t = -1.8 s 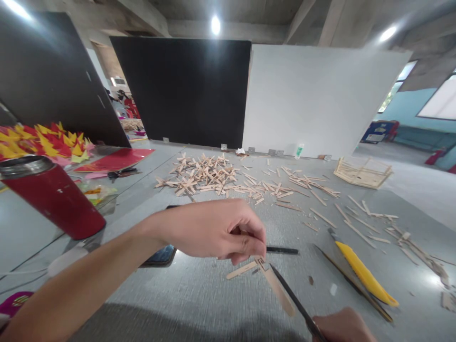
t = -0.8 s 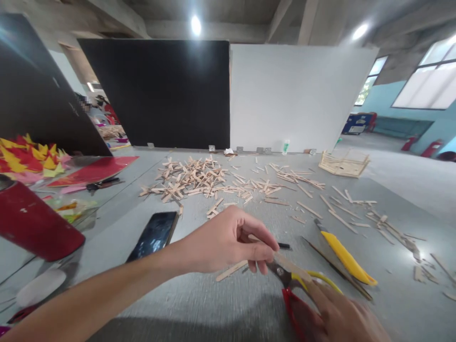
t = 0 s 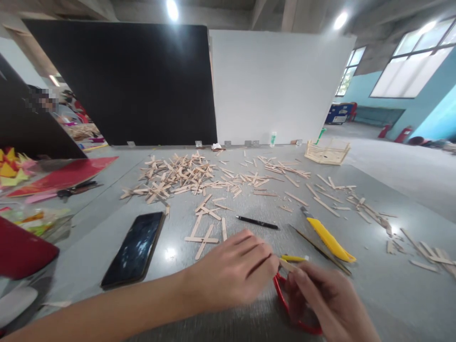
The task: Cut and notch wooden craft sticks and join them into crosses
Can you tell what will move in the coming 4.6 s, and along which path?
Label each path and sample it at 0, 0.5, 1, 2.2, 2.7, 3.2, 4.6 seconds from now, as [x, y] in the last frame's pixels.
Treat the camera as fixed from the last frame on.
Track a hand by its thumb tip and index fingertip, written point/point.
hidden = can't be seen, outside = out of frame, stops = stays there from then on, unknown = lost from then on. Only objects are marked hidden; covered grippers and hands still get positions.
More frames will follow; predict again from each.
notched wooden craft stick: [283, 263] [280, 267] [279, 254] [255, 250] [254, 252] [254, 255] [250, 242]
slim dark metal craft knife: [321, 251] [321, 251] hidden [294, 277] [281, 272] [287, 283] hidden
left hand: [270, 265]/[275, 266] [259, 262]/[267, 271] [271, 249]/[269, 261] [254, 256]/[249, 275] [247, 263]/[247, 274] [247, 263]/[247, 274] [245, 253]/[247, 264]
right hand: [291, 265]/[290, 302] [290, 261]/[289, 301] [298, 244]/[289, 246] [282, 269]/[265, 253] [288, 286]/[267, 261] [279, 278]/[262, 263] unknown

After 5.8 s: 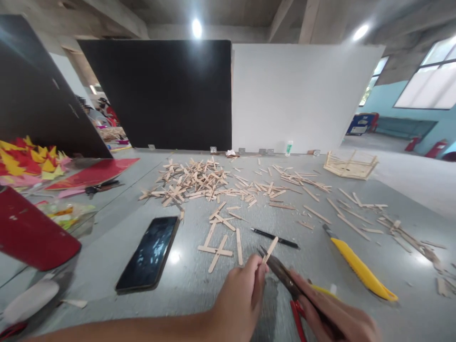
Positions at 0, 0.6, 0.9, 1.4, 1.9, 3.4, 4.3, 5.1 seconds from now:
notched wooden craft stick: [266, 257] [267, 258] [268, 263] [270, 265] [271, 268] [267, 255] [272, 260] [276, 276]
slim dark metal craft knife: hidden [313, 318] [312, 318] [304, 310] [302, 301] [312, 290] [315, 296] [305, 309]
left hand: [265, 264]/[265, 283] [266, 266]/[265, 286] [267, 267]/[267, 289] [266, 267]/[266, 287] [266, 271]/[267, 288] [264, 261]/[266, 283] [266, 268]/[270, 287] [267, 286]/[269, 304]

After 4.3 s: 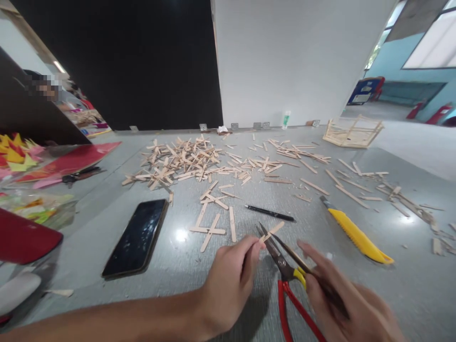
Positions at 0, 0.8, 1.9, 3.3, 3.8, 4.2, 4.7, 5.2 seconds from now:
notched wooden craft stick: [266, 237] [271, 250] [271, 252] [258, 216] [253, 213] [255, 205] [264, 215] [258, 207]
slim dark metal craft knife: [312, 275] [300, 285] [308, 288] [326, 274] [326, 274] [326, 274] [316, 261] [307, 244]
left hand: [260, 245]/[264, 262] [261, 260]/[264, 277] [264, 260]/[265, 278] [259, 221]/[252, 253] [254, 217]/[254, 246] [254, 210]/[247, 243] [259, 222]/[253, 275] [253, 202]/[256, 219]
right hand: [312, 280]/[295, 251] [321, 309]/[285, 254] [289, 277]/[271, 255] unknown

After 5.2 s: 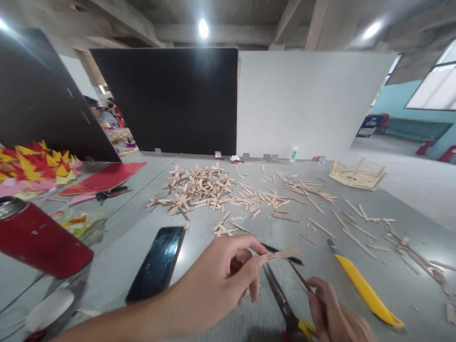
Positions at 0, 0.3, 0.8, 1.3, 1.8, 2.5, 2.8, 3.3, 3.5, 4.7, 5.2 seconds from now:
notched wooden craft stick: [272, 256] [273, 271] [268, 270] [268, 274] [273, 288] [274, 288] [273, 285] [278, 278] [277, 281] [285, 281] [281, 286]
slim dark metal craft knife: [313, 294] [319, 290] [299, 299] [295, 305] [300, 324] [308, 325] [308, 320] [312, 321] [314, 328] [332, 333] [327, 330]
left hand: [270, 254]/[270, 266] [270, 270]/[266, 287] [264, 273]/[259, 292] [264, 276]/[261, 296] [268, 290]/[265, 312] [271, 292]/[265, 315] [271, 288]/[265, 311] [279, 293]/[274, 282] [276, 290]/[266, 311] [292, 294]/[287, 284] [294, 295]/[285, 299]
right hand: [312, 293]/[304, 281] [318, 294]/[305, 270] [319, 323]/[300, 286] [318, 329]/[292, 289] outside/[287, 309] outside/[292, 301] [330, 339]/[294, 294] [300, 313]/[285, 296] [293, 318]/[277, 303] [305, 321]/[305, 330] [302, 318]/[296, 326]

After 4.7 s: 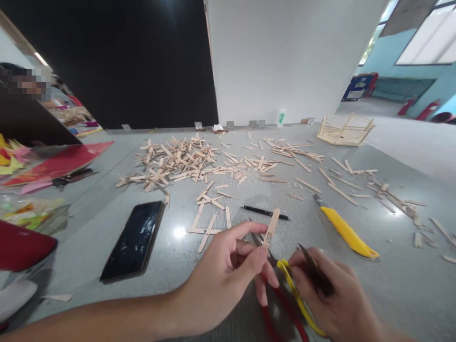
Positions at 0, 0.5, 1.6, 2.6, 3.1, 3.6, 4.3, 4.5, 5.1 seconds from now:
notched wooden craft stick: [269, 236] [265, 241] [277, 262] [273, 243] [280, 250] [281, 250] [275, 247] [278, 251] [285, 257]
slim dark metal craft knife: [317, 275] [311, 272] [295, 261] [306, 251] [312, 277] [315, 276] [311, 274] [312, 275] [316, 281]
left hand: [276, 246]/[271, 238] [277, 246]/[269, 252] [286, 272]/[273, 280] [278, 251]/[271, 264] [281, 253]/[273, 269] [282, 257]/[275, 272] [282, 256]/[272, 269] [283, 255]/[275, 270] [286, 261]/[279, 290]
right hand: [291, 267]/[291, 275] [288, 266]/[282, 273] [275, 264]/[281, 274] [295, 252]/[281, 250] [302, 271]/[286, 261] [306, 270]/[289, 257] [302, 269]/[285, 255] [302, 268]/[285, 259] [296, 270]/[292, 286]

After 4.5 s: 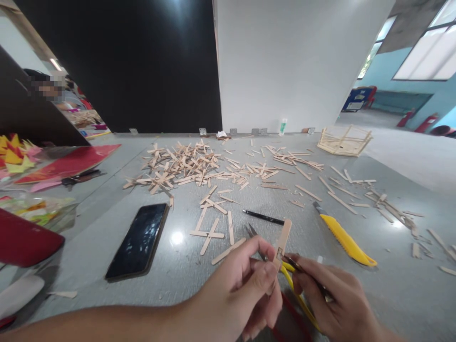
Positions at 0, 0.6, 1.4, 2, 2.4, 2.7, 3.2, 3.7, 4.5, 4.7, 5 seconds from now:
notched wooden craft stick: [279, 253] [286, 259] [286, 259] [286, 261] [290, 268] [290, 272] [291, 276] [278, 254] [287, 267] [288, 270] [287, 271]
slim dark metal craft knife: [311, 278] [315, 285] [306, 287] [315, 286] [316, 291] [316, 292] [312, 287] [300, 281] [312, 270] [311, 269] [308, 269]
left hand: [284, 256]/[276, 271] [287, 262]/[280, 291] [289, 259]/[280, 284] [289, 267]/[282, 295] [292, 274]/[286, 300] [291, 276]/[285, 303] [293, 282]/[283, 308] [283, 259]/[272, 286] [291, 276]/[280, 295] stops
right hand: [302, 272]/[285, 262] [296, 274]/[291, 289] [297, 282]/[282, 295] [302, 272]/[287, 278] [306, 275]/[287, 279] [303, 277]/[296, 303] [298, 277]/[283, 293] [302, 277]/[277, 268] [284, 263]/[287, 283] [284, 267]/[287, 284] [284, 270]/[286, 286]

